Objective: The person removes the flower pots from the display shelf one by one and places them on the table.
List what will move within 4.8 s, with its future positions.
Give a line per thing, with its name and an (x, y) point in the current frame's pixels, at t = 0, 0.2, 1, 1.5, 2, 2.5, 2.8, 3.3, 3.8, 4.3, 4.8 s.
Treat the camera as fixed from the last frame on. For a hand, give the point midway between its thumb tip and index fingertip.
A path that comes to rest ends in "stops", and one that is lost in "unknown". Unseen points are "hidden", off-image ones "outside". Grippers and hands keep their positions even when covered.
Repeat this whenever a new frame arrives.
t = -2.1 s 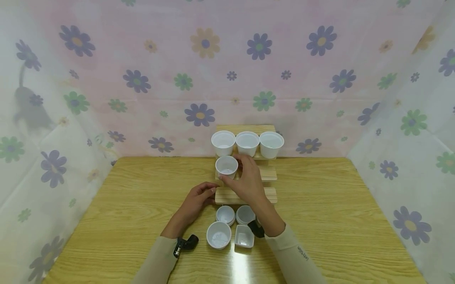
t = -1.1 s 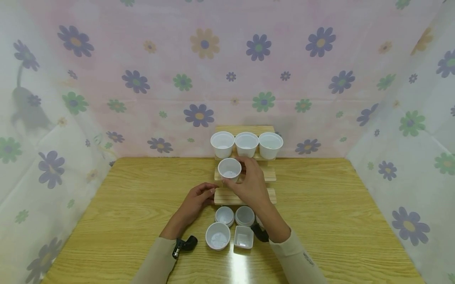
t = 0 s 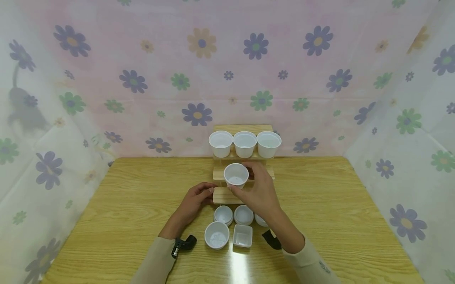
small round white flower pot: (236, 176) (236, 177) (242, 183) (248, 188) (253, 194) (259, 201) (263, 206) (268, 216) (269, 226) (271, 234) (269, 236)
right hand: (230, 176) (230, 179) (235, 184) (242, 190) (246, 194) (252, 200) (256, 205) (261, 216) (261, 227) (264, 237) (263, 239)

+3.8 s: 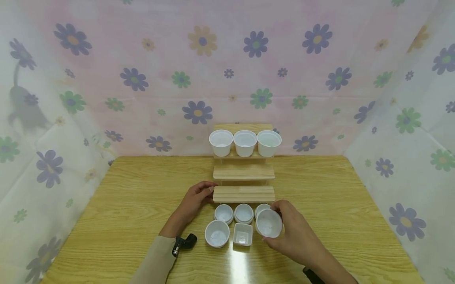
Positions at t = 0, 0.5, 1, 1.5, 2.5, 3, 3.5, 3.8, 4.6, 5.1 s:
small round white flower pot: (269, 224) (271, 232) (269, 234) stops
right hand: (261, 225) (264, 235) (263, 237) (261, 240) (264, 222) (268, 204) (272, 194) (273, 187) (271, 175) (273, 167)

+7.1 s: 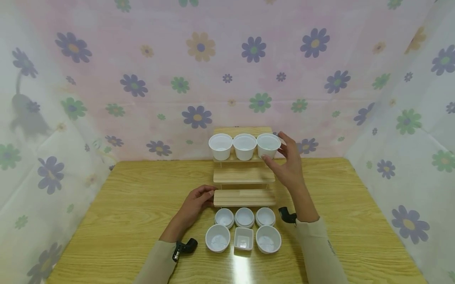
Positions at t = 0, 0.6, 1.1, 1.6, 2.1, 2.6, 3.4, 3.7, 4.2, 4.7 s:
round white rimmed flower pot: (268, 146) (268, 146) (270, 145) (270, 146) (272, 148) (274, 153) (274, 160) (271, 162) (268, 169) (268, 176)
right hand: (267, 145) (265, 145) (266, 146) (267, 146) (268, 149) (270, 152) (270, 161) (268, 163) (265, 170) (264, 176)

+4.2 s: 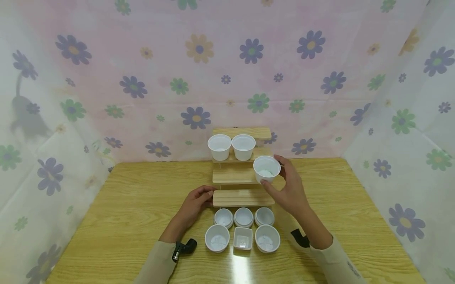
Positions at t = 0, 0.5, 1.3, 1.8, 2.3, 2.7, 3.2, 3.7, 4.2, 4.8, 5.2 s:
round white rimmed flower pot: (267, 169) (267, 176) (272, 187) (274, 194) (278, 199) (281, 205) (286, 215) (289, 221) (290, 226) (290, 234) (290, 234)
right hand: (263, 169) (263, 176) (268, 188) (268, 193) (271, 200) (275, 206) (278, 215) (282, 223) (283, 228) (284, 237) (284, 238)

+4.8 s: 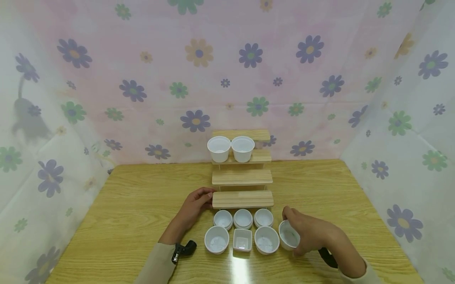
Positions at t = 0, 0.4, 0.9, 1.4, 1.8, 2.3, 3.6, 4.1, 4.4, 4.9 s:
round white rimmed flower pot: (289, 235) (289, 236) (289, 235) (288, 228) (288, 222) (288, 217) stops
right hand: (283, 239) (283, 240) (283, 239) (284, 230) (282, 223) (282, 217) (270, 182) (265, 176) (262, 173) (257, 162)

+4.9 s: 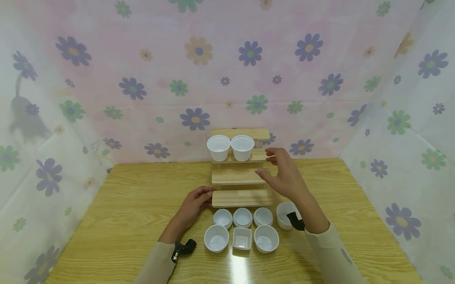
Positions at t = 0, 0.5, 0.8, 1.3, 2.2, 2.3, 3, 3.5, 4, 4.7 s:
round white rimmed flower pot: (242, 148) (242, 148) (242, 148) (242, 148) (243, 148) (243, 148) (249, 150) (254, 154) (258, 160) (266, 169)
right hand: (256, 162) (251, 153) (249, 149) (244, 148) (239, 144) (239, 144) (246, 148) (250, 152) (255, 159) (262, 168)

